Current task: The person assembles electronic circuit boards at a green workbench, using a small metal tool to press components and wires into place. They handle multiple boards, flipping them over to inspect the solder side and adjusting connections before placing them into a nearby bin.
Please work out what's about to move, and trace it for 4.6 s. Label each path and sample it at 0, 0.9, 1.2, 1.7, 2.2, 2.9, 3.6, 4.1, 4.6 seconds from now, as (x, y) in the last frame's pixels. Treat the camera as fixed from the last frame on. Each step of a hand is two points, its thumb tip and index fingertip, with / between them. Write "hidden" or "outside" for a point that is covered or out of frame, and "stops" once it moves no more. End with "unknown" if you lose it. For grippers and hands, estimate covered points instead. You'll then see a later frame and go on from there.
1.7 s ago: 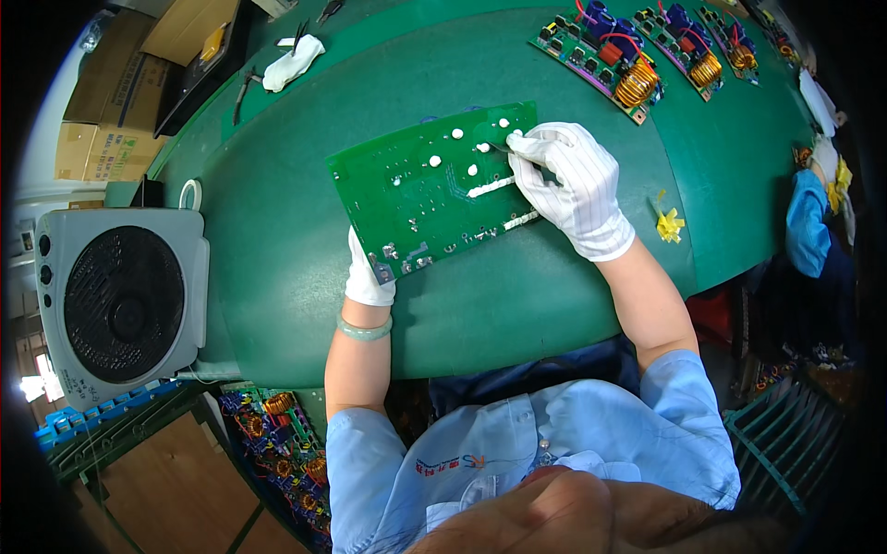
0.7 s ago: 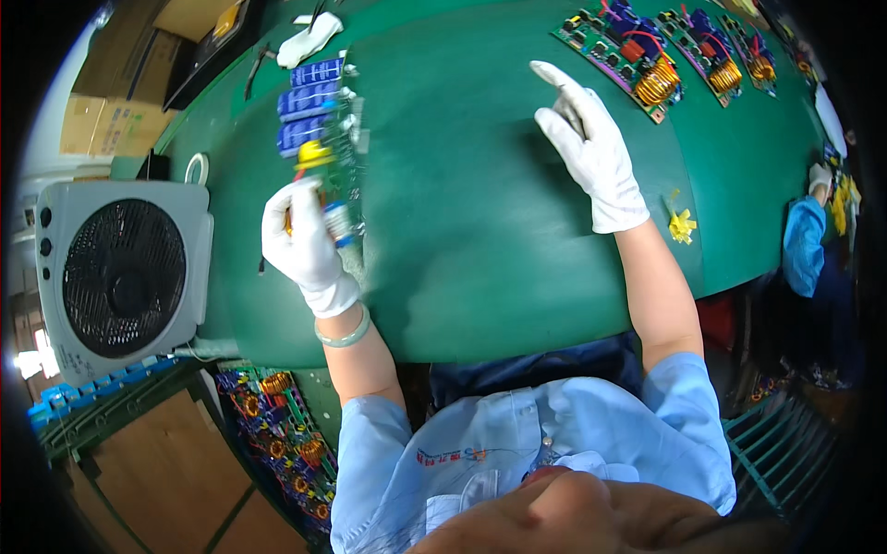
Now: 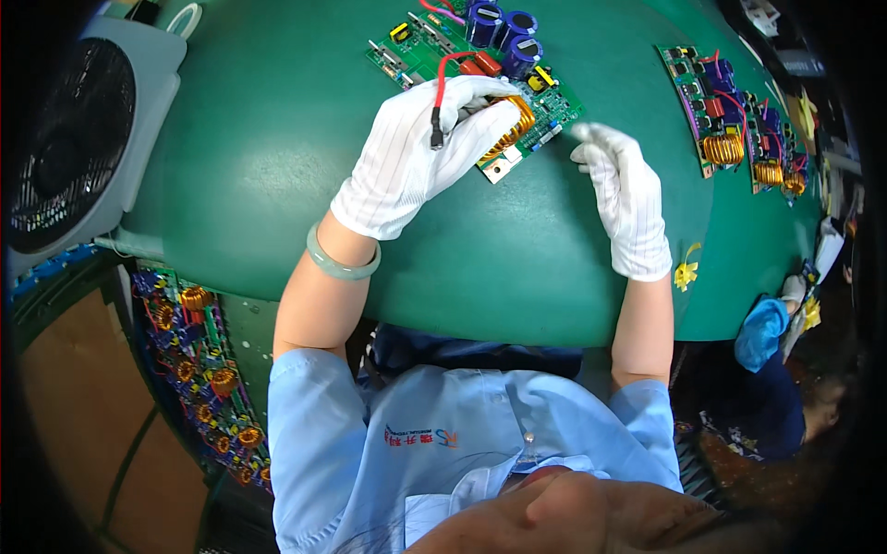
green circuit board with copper coil and blue capacitors: (475, 86) (455, 77) (456, 77) (454, 76) (461, 76) (460, 80) stops
right hand: (586, 150)/(588, 125) (532, 187)/(531, 164) stops

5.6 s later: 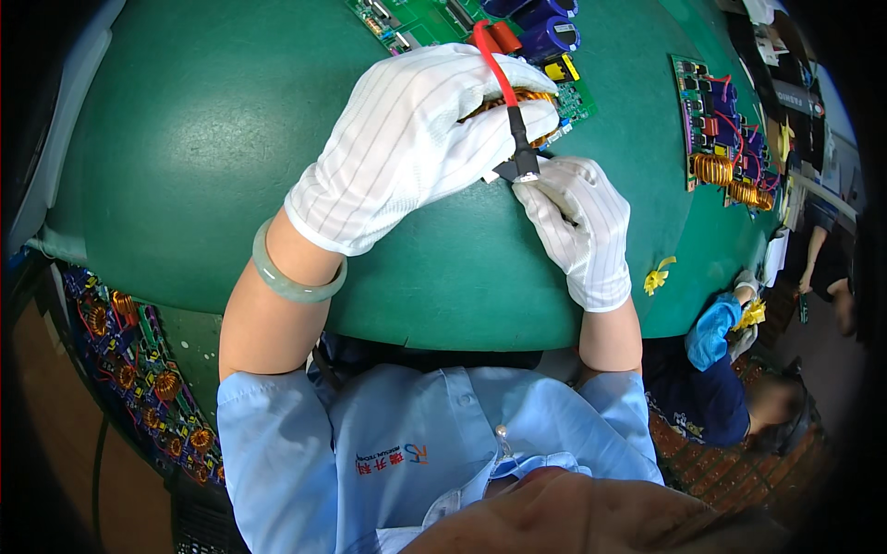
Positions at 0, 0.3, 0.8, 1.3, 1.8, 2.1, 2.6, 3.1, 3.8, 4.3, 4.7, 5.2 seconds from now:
green circuit board with copper coil and blue capacitors: (474, 54) (478, 51) (505, 63) (520, 66) (295, 177) (292, 170) (245, 363) (152, 446) (246, 449) (247, 440) (251, 444) hidden
small flat metal blade tool: (510, 172) (578, 146) hidden hidden hidden hidden hidden hidden hidden hidden hidden hidden
left hand: (529, 121)/(530, 91) (530, 114)/(535, 89) (504, 76)/(518, 63) (509, 130)/(528, 71) (239, 275)/(235, 234) (248, 260)/(237, 225) (101, 406)/(145, 327) (119, 509)/(92, 439) (254, 417)/(228, 430) (250, 415)/(228, 426) (254, 418)/(235, 428) (201, 406)/(166, 401)
right hand: (521, 190)/(535, 175) (585, 161)/(599, 132) (704, 173)/(666, 160) (639, 120)/(647, 103) (597, 101)/(605, 84) (586, 95)/(590, 77) (583, 94)/(584, 77) (582, 88)/(581, 71) (596, 67)/(594, 49) (599, 64)/(598, 49) (596, 64)/(595, 49) (681, 140)/(654, 106)

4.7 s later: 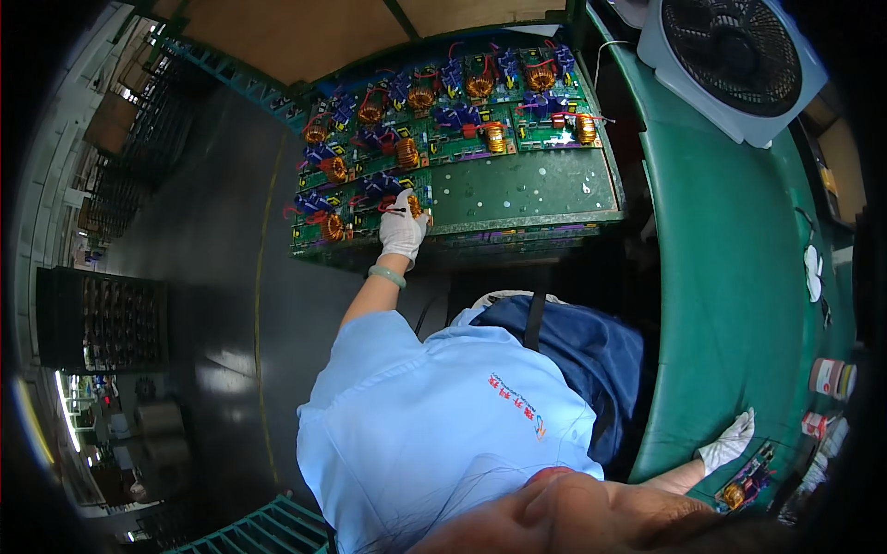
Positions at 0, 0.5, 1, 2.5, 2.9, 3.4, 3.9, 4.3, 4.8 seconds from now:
green circuit board with copper coil and blue capacitors: (747, 479) (747, 479) (747, 479) (747, 479) (746, 481) (744, 428) (724, 415) (733, 413) (732, 413)
small flat metal blade tool: hidden hidden outside outside (726, 497) (728, 475) (730, 450) (728, 476) (730, 476)
left hand: (424, 216)/(408, 190) (560, 187)/(560, 151) (736, 311)/(755, 283) (632, 484)/(651, 491) (694, 464)/(695, 466) (753, 395)/(755, 394) (744, 401)/(742, 398) (746, 396)/(740, 409) (754, 397)/(765, 399)
right hand: (747, 413)/(750, 411) (757, 445)/(759, 430) (669, 546)/(676, 531) (640, 545)/(648, 535) (721, 500)/(738, 496) (747, 423)/(765, 414) (728, 439)/(728, 443) (727, 456)/(732, 448) (724, 461)/(719, 454)

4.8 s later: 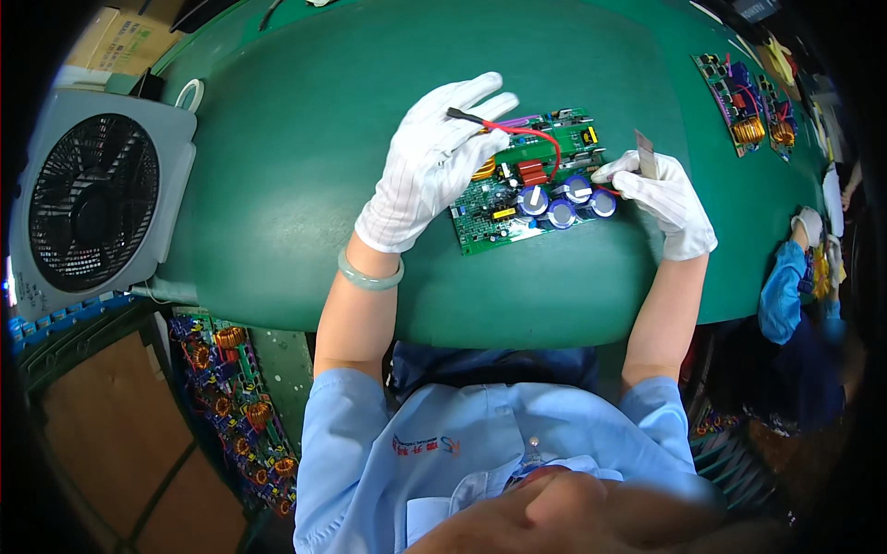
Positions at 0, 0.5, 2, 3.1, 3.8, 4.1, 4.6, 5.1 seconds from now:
green circuit board with copper coil and blue capacitors: (527, 181) (536, 181) (549, 185) (547, 148) (539, 157) (539, 161) (545, 154) (568, 164)
small flat metal blade tool: (646, 157) (652, 144) (640, 108) (634, 92) (629, 97) (628, 98) (632, 108) (626, 107)
left hand: (499, 141)/(506, 107) (483, 148)/(503, 140) (550, 188)/(533, 155) (525, 107)/(519, 95) (527, 118)/(517, 105) (520, 128)/(518, 109) (465, 149)/(458, 103) (522, 228)/(539, 173)
right hand: (615, 180)/(603, 174) (627, 162)/(603, 161) (613, 117)/(593, 85) (602, 92)/(586, 78) (598, 102)/(582, 87) (597, 105)/(583, 87) (603, 102)/(585, 93) (597, 102)/(578, 95)

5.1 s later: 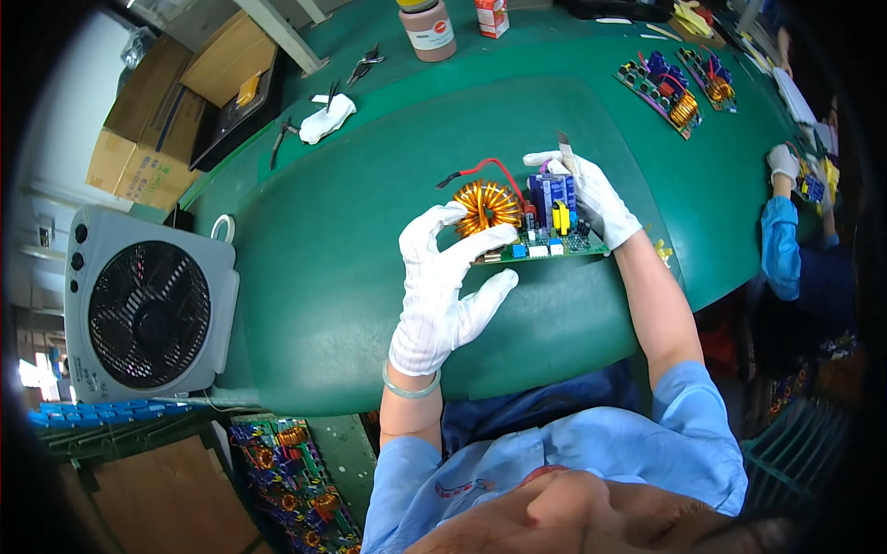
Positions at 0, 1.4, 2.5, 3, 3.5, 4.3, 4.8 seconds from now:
green circuit board with copper coil and blue capacitors: (531, 222) (517, 225) (514, 226) (512, 230) (510, 228) (510, 213) (512, 219)
left hand: (507, 281)/(500, 236) (504, 276)/(511, 240) (460, 269)/(458, 241) (459, 275)/(460, 252) (461, 272)/(458, 247) (445, 239)/(458, 205) (470, 240)/(473, 208)
right hand: (544, 161)/(530, 162) (542, 158)/(524, 167) (539, 166)/(526, 166) (540, 164)/(524, 167) (539, 164)/(524, 168) (545, 156)/(529, 155) (553, 161)/(544, 142)

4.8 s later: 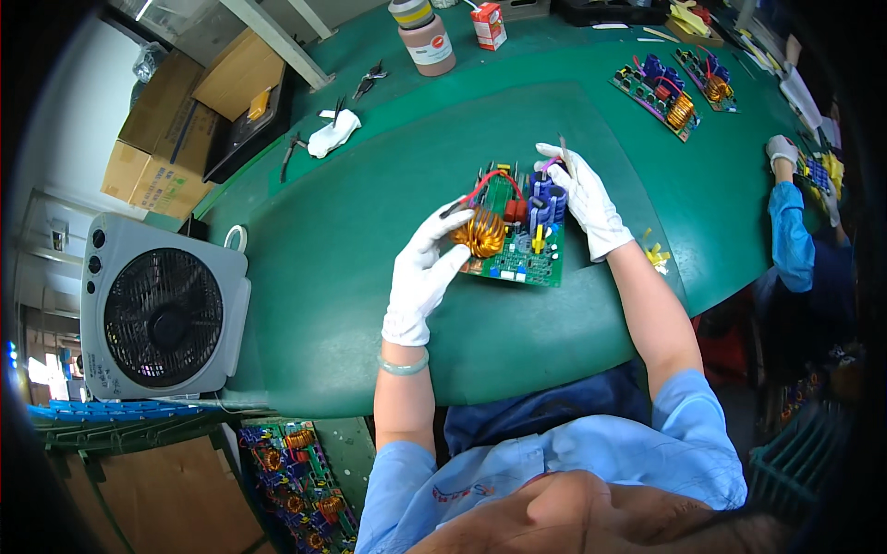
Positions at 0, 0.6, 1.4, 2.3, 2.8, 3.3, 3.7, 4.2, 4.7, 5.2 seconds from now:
green circuit board with copper coil and blue capacitors: (510, 226) (454, 201) (428, 203) (434, 204) (434, 204) (434, 204) (433, 203) (420, 208) stops
small flat metal blade tool: (565, 155) hidden hidden hidden hidden (509, 178) (510, 171) (492, 207) (497, 217) (500, 231)
left hand: (465, 246)/(468, 215) (483, 226)/(456, 202) (476, 239)/(453, 190) (603, 416)/(603, 411) (608, 412)/(612, 406) (604, 414)/(600, 407) (604, 415)/(604, 405) stops
right hand: (548, 167)/(539, 149) (549, 174)/(545, 158) (526, 182)/(514, 158) (565, 153)/(564, 158) (549, 162)/(562, 151) (522, 216)/(518, 190) (512, 218)/(512, 185) (483, 245)/(490, 229) (503, 261)/(495, 242) (511, 254)/(492, 244)

